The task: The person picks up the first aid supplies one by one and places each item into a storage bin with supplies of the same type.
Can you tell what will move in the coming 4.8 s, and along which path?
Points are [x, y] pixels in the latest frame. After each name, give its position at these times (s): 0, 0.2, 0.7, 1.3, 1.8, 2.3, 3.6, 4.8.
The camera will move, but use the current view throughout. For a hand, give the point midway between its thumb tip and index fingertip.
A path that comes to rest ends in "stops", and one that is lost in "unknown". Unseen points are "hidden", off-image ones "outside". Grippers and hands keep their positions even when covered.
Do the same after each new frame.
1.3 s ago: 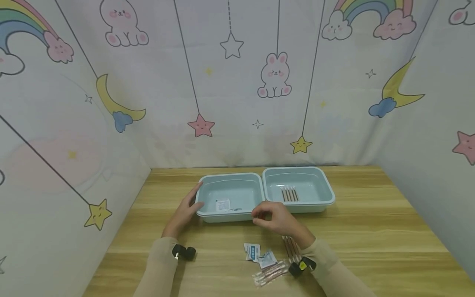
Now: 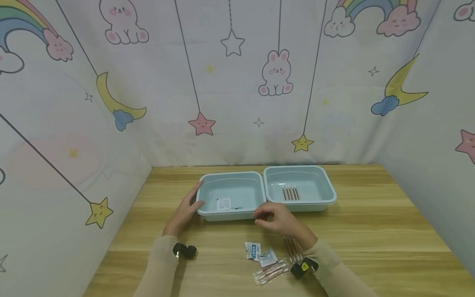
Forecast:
right hand: [250, 218] [250, 218] [250, 219] [251, 221] [251, 223] [250, 223] [248, 230] [246, 237]

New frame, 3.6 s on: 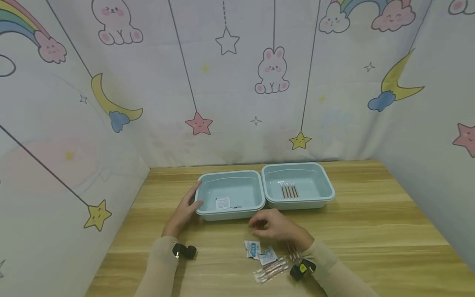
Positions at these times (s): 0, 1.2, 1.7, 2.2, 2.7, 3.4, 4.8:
right hand: [247, 228] [245, 236] [245, 238] stops

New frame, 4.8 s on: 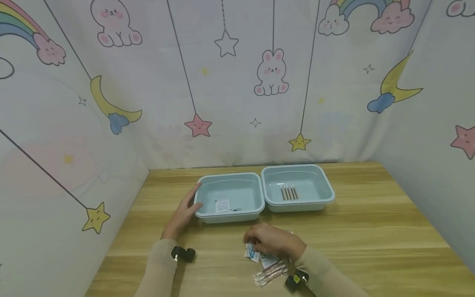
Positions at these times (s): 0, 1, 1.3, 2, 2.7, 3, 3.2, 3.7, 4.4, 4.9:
blue and white alcohol wipe packet: [252, 252] [255, 249] [255, 248] [256, 244] [253, 241] [253, 238] [253, 236] [254, 235] [254, 228] [252, 226]
right hand: [243, 244] [247, 242] [249, 241] [250, 236] [248, 231] [247, 229] [247, 227] [247, 226] [247, 220] [246, 218]

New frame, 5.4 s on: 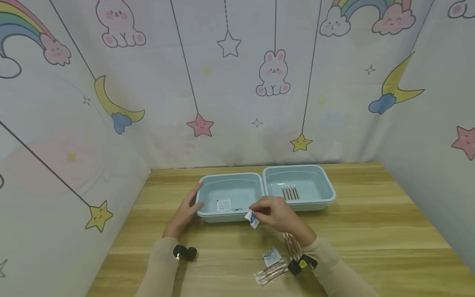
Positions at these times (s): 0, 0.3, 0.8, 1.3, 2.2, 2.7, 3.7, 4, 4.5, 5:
blue and white alcohol wipe packet: [252, 219] [252, 217] [252, 215] [251, 213] [250, 209] [250, 207] [249, 204] [249, 204] [249, 201] [249, 198]
right hand: [248, 211] [248, 209] [248, 207] [247, 205] [246, 201] [246, 200] [245, 197] [245, 197] [246, 195] [246, 193]

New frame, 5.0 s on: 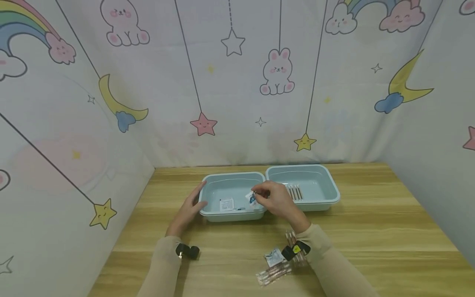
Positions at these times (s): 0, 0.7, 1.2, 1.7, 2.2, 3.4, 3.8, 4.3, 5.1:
right hand: [249, 193] [248, 192] [249, 191] [250, 190] [251, 191] [255, 196] [257, 198] [258, 201] [259, 207]

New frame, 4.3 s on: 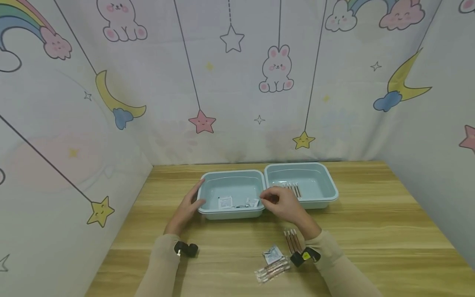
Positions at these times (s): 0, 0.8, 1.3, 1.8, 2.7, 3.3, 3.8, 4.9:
right hand: [257, 199] [258, 205] [259, 208] [260, 212] [261, 219] [261, 223] [261, 226] [263, 231]

